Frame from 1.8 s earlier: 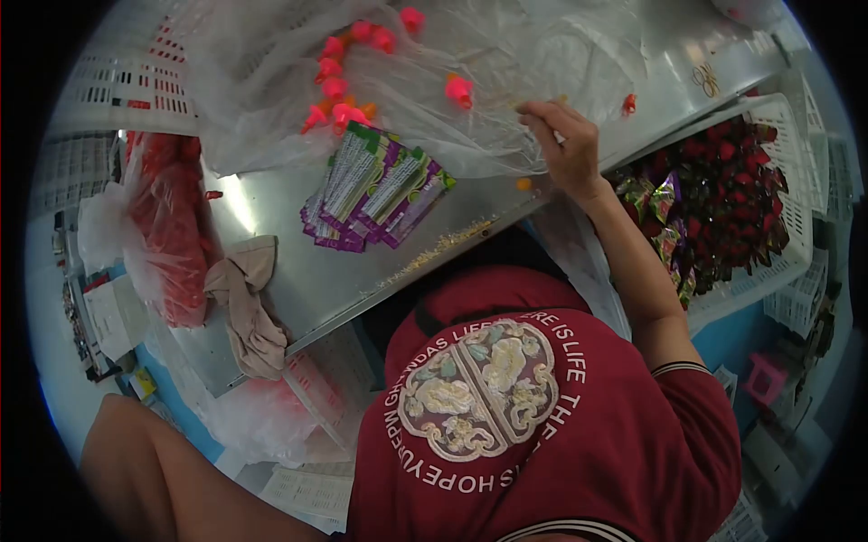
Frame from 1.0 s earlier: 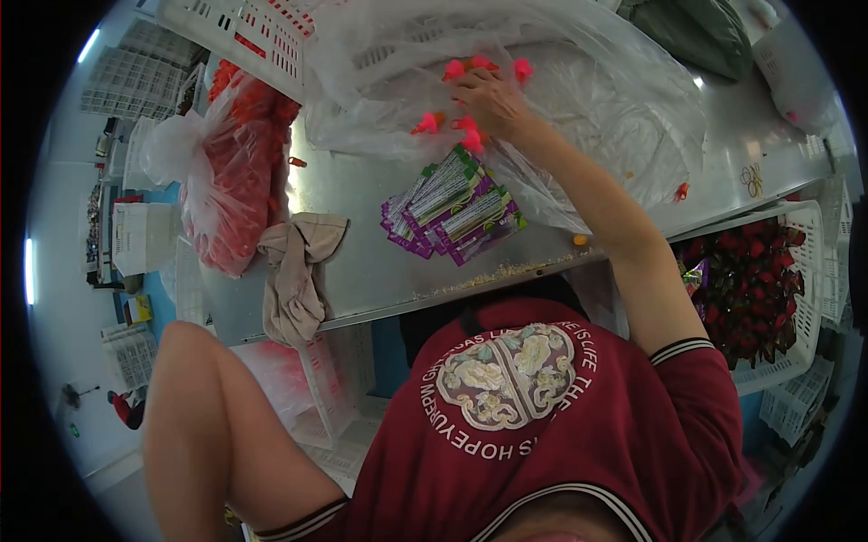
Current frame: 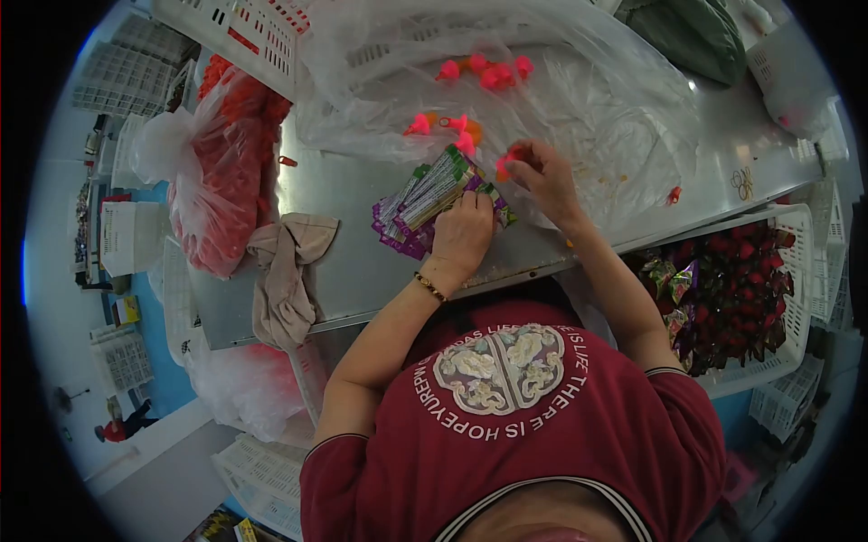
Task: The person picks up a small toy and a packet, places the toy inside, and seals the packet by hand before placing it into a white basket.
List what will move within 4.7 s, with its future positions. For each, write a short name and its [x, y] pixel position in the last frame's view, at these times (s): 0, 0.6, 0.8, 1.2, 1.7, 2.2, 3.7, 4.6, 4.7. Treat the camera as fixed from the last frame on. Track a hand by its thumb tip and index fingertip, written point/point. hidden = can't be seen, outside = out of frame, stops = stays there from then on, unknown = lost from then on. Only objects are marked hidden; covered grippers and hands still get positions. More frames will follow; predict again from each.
pink and orange toy: [506, 167] [526, 181] [526, 181] [528, 175] [523, 180] [519, 186] [499, 166] [506, 187] [507, 183]
pink and orange toy: [514, 127] [547, 155] stops
purple and green foil packet: [496, 210] [485, 199] [481, 197] [473, 188] [478, 194] [457, 219] hidden [458, 227] [460, 225]
left hand: [483, 216]/[483, 211] [493, 214]/[491, 209] [496, 209]/[493, 204] [490, 204]/[487, 201] [491, 210]/[489, 202] [507, 211]/[503, 203] [482, 191]/[478, 191] [469, 203]/[465, 203] [469, 202]/[462, 201]
right hand: [507, 164]/[510, 149] [539, 191]/[540, 180] [541, 188]/[539, 168] [540, 185]/[539, 171] [543, 189]/[543, 181] [538, 189]/[535, 182] [519, 177]/[515, 171] [516, 200]/[515, 197] [517, 194]/[512, 191]

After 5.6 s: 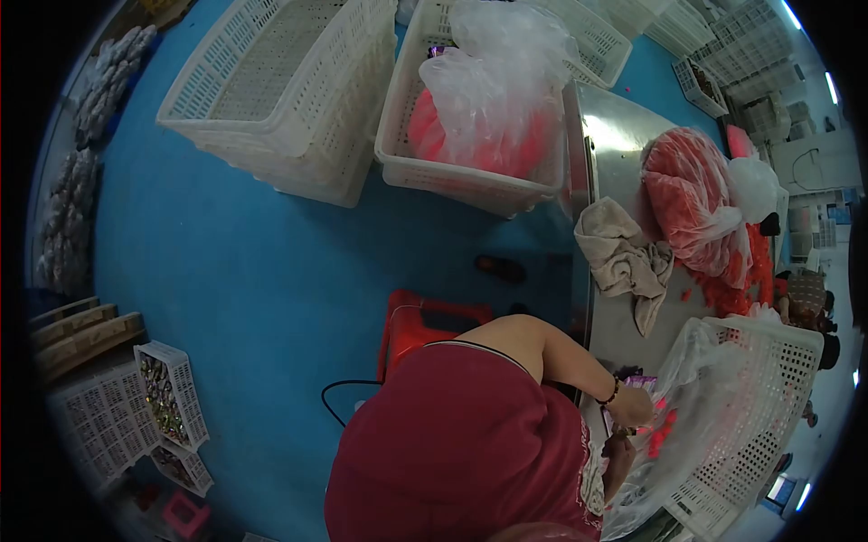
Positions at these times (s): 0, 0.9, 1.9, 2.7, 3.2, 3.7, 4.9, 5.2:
purple and green foil packet: hidden [639, 442] [630, 462] [632, 463] [632, 460] [637, 462] [639, 490] [633, 482]
left hand: [631, 429]/[631, 423] [642, 438]/[645, 438] [642, 454]/[641, 456] [644, 458]/[645, 456] [640, 451]/[638, 451] [644, 454]/[646, 456] [664, 455]/[664, 449] [626, 482]/[633, 474]
right hand: [616, 440]/[609, 445] [635, 450]/[640, 447] [636, 470]/[643, 467] [637, 467]/[642, 469] [637, 470]/[641, 473] [643, 472]/[651, 473] [642, 490]/[644, 491] [641, 483]/[645, 482]

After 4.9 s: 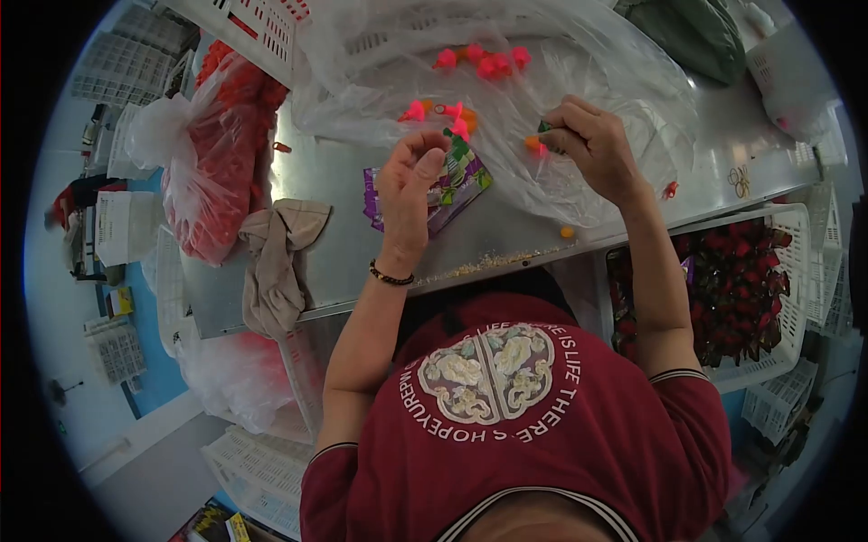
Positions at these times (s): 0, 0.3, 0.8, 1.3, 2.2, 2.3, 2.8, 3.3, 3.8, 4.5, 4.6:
purple and green foil packet: [551, 135] [527, 166] [510, 160] [509, 166] [515, 156] [501, 158] [507, 165] [506, 178] [508, 189] stops
left hand: [444, 144]/[444, 132] [525, 191]/[520, 158] [517, 191]/[511, 170] [517, 197]/[498, 170] [496, 194]/[500, 206] [493, 193]/[503, 203] [492, 201]/[504, 197] [491, 216]/[497, 211] [488, 223]/[476, 231] [489, 222]/[493, 209] [491, 214]/[486, 197]
right hand: [550, 129]/[554, 122] [527, 151]/[524, 139] [534, 158]/[536, 132] [532, 148]/[541, 133] [531, 120]/[524, 107] [547, 119]/[539, 99] [525, 159]/[509, 126] [528, 183]/[510, 140] [525, 177]/[514, 146] [514, 187]/[500, 162] [512, 185]/[502, 161]

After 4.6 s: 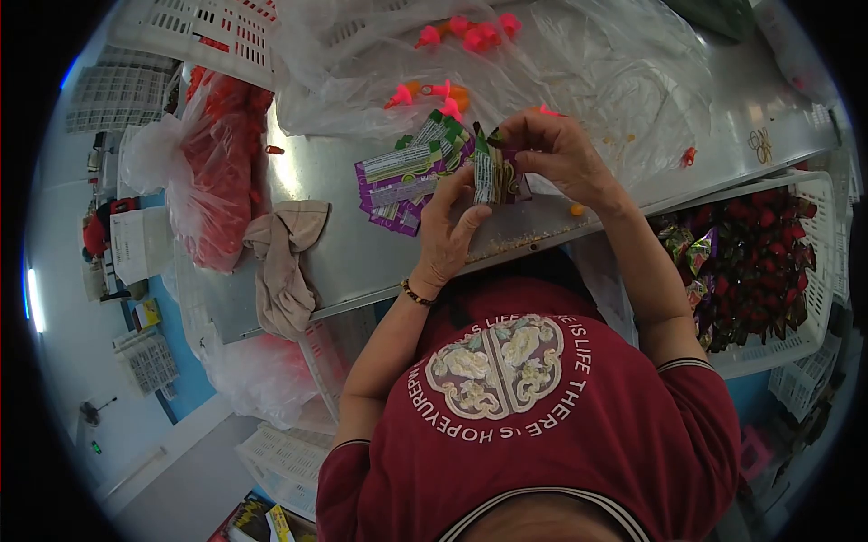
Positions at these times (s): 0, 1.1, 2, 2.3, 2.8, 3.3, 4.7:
pink and orange toy: [545, 111] [545, 111] [545, 111] [545, 111] [542, 116] [537, 118] [485, 163]
purple and green foil packet: [496, 168] [485, 151] [734, 220] [700, 255] hidden hidden hidden
left hand: [487, 200]/[483, 181] [466, 153]/[450, 157] [480, 176]/[486, 166] [424, 176]/[431, 170] [426, 178]/[422, 161] [426, 168]/[426, 163] [452, 165]/[448, 160]
right hand: [506, 167]/[493, 142] [506, 126]/[503, 125] [751, 225]/[755, 221] [700, 280]/[703, 274] [556, 123]/[556, 105] [551, 125]/[547, 112] [503, 164]/[507, 162]

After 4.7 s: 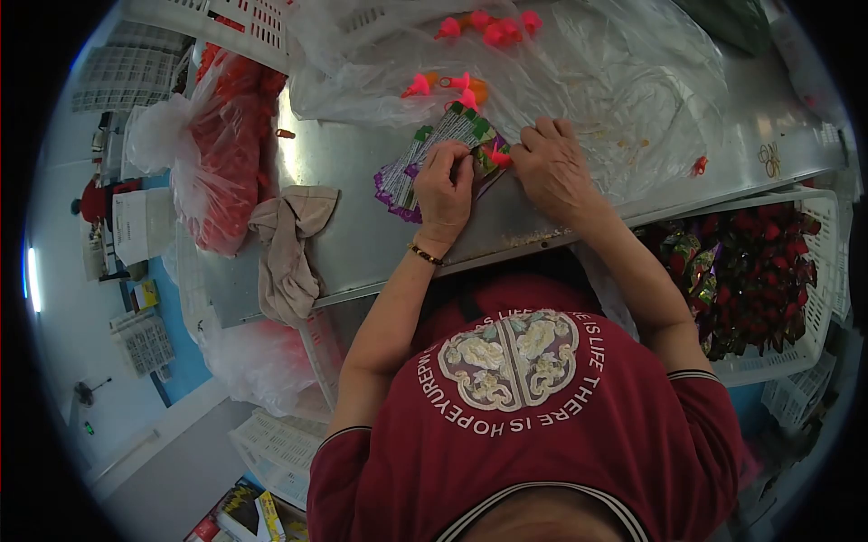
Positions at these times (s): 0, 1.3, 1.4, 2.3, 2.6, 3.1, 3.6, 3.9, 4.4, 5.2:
purple and green foil packet: [481, 165] [474, 170] [471, 164] [477, 184] [487, 176] [492, 176] [500, 165] [506, 172] [510, 180] [500, 166]
left hand: [468, 158]/[464, 153] [466, 153]/[461, 150] [450, 145]/[445, 142] [453, 152]/[465, 142] [470, 159]/[480, 146] [469, 150]/[471, 149] [483, 151]/[482, 136] [499, 164]/[492, 147] [501, 164]/[498, 154] [473, 143]/[463, 146]
right hand: [519, 160]/[523, 158] [479, 150]/[473, 158] [481, 149]/[475, 154] [509, 168]/[499, 151] [518, 158]/[505, 144] [531, 159]/[522, 142] [516, 153]/[519, 137] [524, 155]/[526, 142] [522, 161]/[525, 152] [518, 136]/[522, 103]

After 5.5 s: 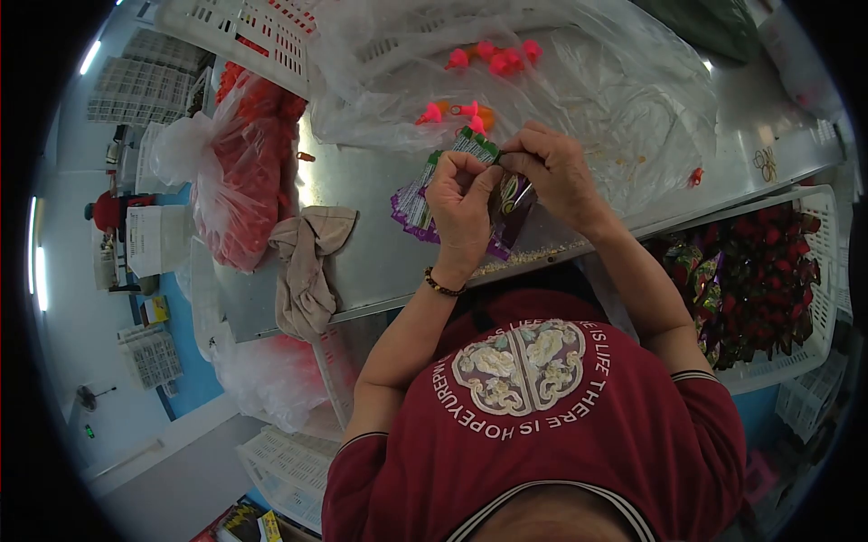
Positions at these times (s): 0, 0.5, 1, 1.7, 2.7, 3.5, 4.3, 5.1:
pink and orange toy: [477, 123] [477, 123] [477, 123] [477, 123] [484, 123] [548, 153] [525, 150] [513, 170]
pink and orange toy: [472, 110] [472, 110] [472, 110] [472, 110] [480, 107] [507, 114] stops
purple and green foil packet: [510, 194] [566, 121] [572, 177] [705, 249] hidden hidden hidden hidden
purple and green foil packet: hidden [506, 199] [506, 199] [506, 199] [506, 199] [506, 199] [499, 177] [497, 175]
left hand: [493, 166]/[481, 169] [448, 166]/[453, 156] [535, 197]/[534, 191] [465, 207]/[462, 193] [489, 200]/[488, 184] [498, 188]/[495, 179] [486, 175]/[482, 169] [493, 177]/[489, 171]
right hand: [508, 159]/[505, 151] [564, 117]/[569, 115] [604, 146]/[599, 143] [688, 253]/[689, 252] [488, 124]/[480, 108] [549, 149]/[547, 132] [538, 163]/[541, 164] [537, 177]/[535, 174]

